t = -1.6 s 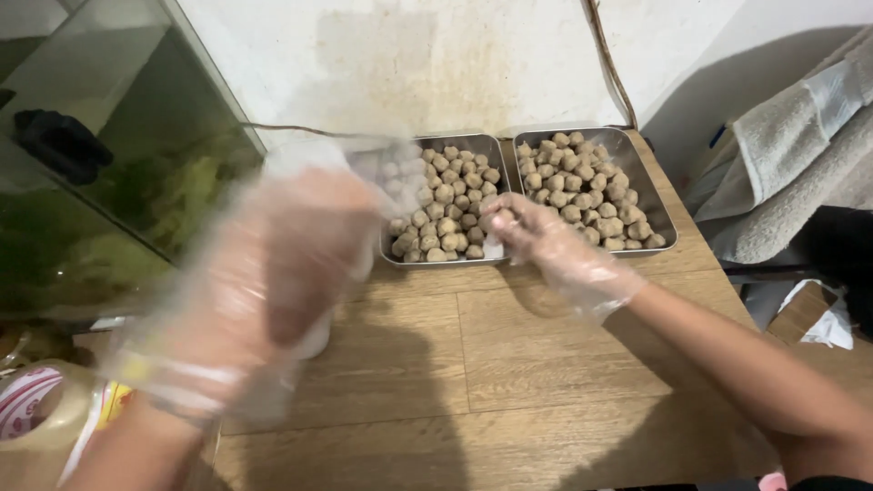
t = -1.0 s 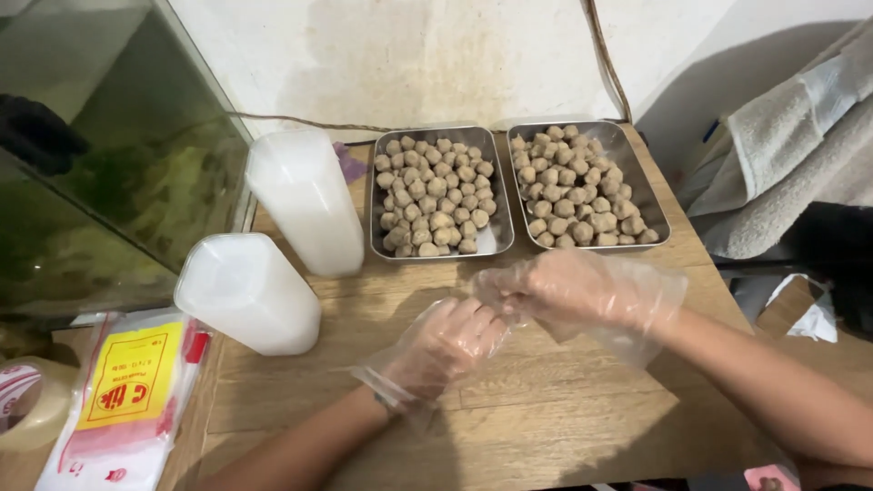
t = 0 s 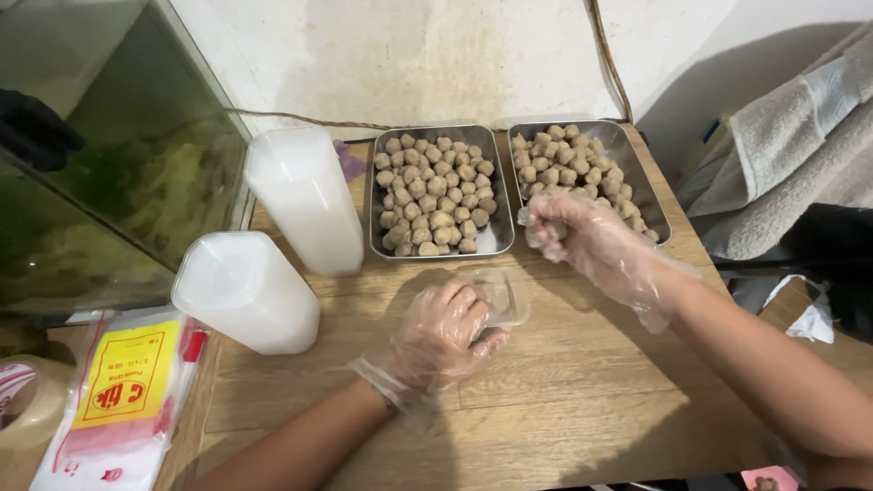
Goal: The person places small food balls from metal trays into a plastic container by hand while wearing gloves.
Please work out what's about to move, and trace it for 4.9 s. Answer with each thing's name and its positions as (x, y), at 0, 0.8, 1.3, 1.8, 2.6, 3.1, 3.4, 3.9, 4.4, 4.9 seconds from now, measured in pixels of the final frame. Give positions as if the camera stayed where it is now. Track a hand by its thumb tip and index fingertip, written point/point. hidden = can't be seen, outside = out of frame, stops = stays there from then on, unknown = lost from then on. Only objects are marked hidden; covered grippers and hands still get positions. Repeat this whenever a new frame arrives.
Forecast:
small brown food ball: (536, 225) (518, 271) (507, 299) stops
small brown food ball: hidden hidden hidden hidden (500, 194) (484, 228) (483, 250) (481, 284) stops
small brown food ball: hidden hidden hidden hidden hidden hidden hidden hidden (466, 176) (477, 239)
left hand: (502, 333)/(484, 311) (489, 331)/(479, 320) (495, 326)/(485, 302) (494, 329)/(482, 305) (473, 303)/(466, 297) (465, 304)/(466, 289) (467, 299)/(470, 289) stops
right hand: (533, 205)/(528, 216) (505, 307)/(500, 299) (487, 224)/(493, 223) (480, 221)/(490, 223) (474, 217)/(477, 199) (498, 234)/(476, 216) (489, 300)/(472, 286) (489, 182)/(467, 168) (453, 195)/(449, 186) (505, 293)/(488, 281)

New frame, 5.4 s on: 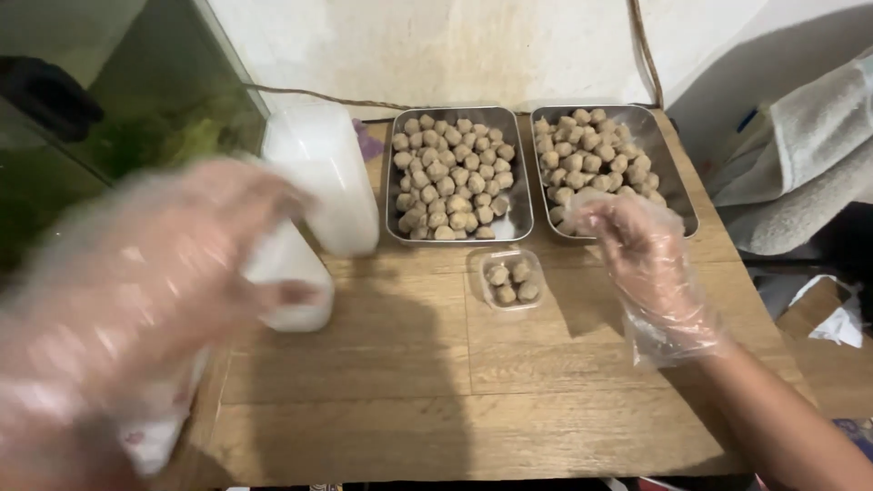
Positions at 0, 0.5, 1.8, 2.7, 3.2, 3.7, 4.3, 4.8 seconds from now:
small clear plastic container: (511, 280) (511, 280) (514, 282) (624, 365) (624, 365) hidden hidden hidden
clear square plastic lid: (240, 249) (246, 249) (514, 277) (627, 364) (627, 364) hidden hidden hidden
small clear plastic container: (307, 135) (307, 135) (307, 135) (307, 135) (307, 135) (307, 143) (292, 75) (498, 292)
small brown food ball: (520, 271) (520, 271) (520, 273) (616, 337) hidden hidden hidden hidden
small brown food ball: (528, 291) (528, 291) (528, 292) (634, 355) hidden hidden hidden hidden
small brown food ball: (498, 274) (498, 274) (498, 276) (596, 347) hidden hidden hidden hidden
small brown food ball: (505, 293) (505, 293) (505, 295) (614, 368) hidden hidden hidden hidden
left hand: (336, 300)/(333, 245) (233, 305)/(258, 217) (470, 266)/(470, 255) (535, 345)/(538, 334) (495, 323)/(500, 314) (298, 170)/(274, 187) (277, 105)/(261, 136) (493, 315)/(486, 325)
right hand: (590, 214)/(578, 229) (586, 229)/(577, 217) (544, 317)/(515, 245) (525, 165)/(528, 161) (414, 163)/(418, 160) (513, 218)/(488, 227) (540, 234)/(520, 217) (495, 219)/(504, 213)

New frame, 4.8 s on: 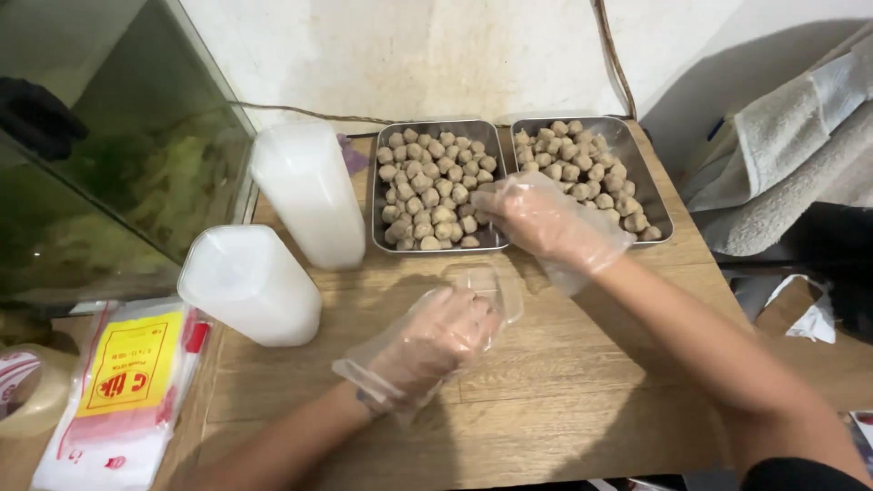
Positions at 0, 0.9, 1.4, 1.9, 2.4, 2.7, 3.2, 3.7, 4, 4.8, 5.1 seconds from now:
small brown food ball: hidden hidden hidden hidden (503, 235) (494, 247) (482, 265) (470, 282) stops
small brown food ball: hidden hidden hidden hidden hidden hidden hidden hidden (470, 176) (493, 286) (496, 295)
left hand: (484, 315)/(478, 325) (475, 326)/(469, 320) (478, 327)/(468, 318) (465, 295)/(459, 292) (464, 313)/(471, 302) (464, 311)/(463, 302) (462, 311)/(460, 302) (453, 273)/(453, 267) (458, 285)/(452, 279) (463, 292)/(455, 283) (458, 285)/(453, 276)
right hand: (484, 222)/(492, 216) (494, 277)/(487, 263) (495, 259)/(490, 257) (465, 227)/(467, 225) (496, 258)/(487, 235) (487, 295)/(481, 278) (485, 279)/(482, 281) (455, 213)/(462, 200) (457, 190)/(457, 176) (491, 266)/(482, 254) (451, 203)/(448, 195)

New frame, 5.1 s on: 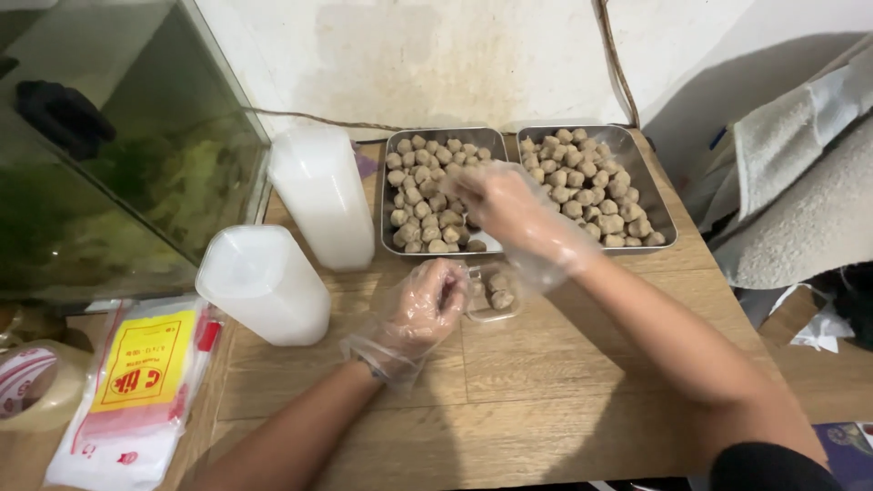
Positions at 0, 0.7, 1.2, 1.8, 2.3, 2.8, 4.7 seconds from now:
clear square plastic lid: (241, 265) (241, 265) (241, 265) (241, 265) (250, 258) (488, 276) hidden
small brown food ball: hidden (472, 222) (486, 298) (487, 307) (487, 307) hidden hidden
left hand: (467, 290)/(462, 281) (467, 296)/(463, 280) (471, 293)/(465, 279) (270, 329)/(281, 199) (244, 301)/(274, 192) (502, 332)/(484, 230) (400, 210)/(419, 222)
right hand: (461, 209)/(457, 203) (468, 233)/(452, 217) (491, 309)/(483, 310) (574, 213)/(578, 207) (563, 224)/(564, 214) (506, 333)/(487, 244) (464, 185)/(460, 178)

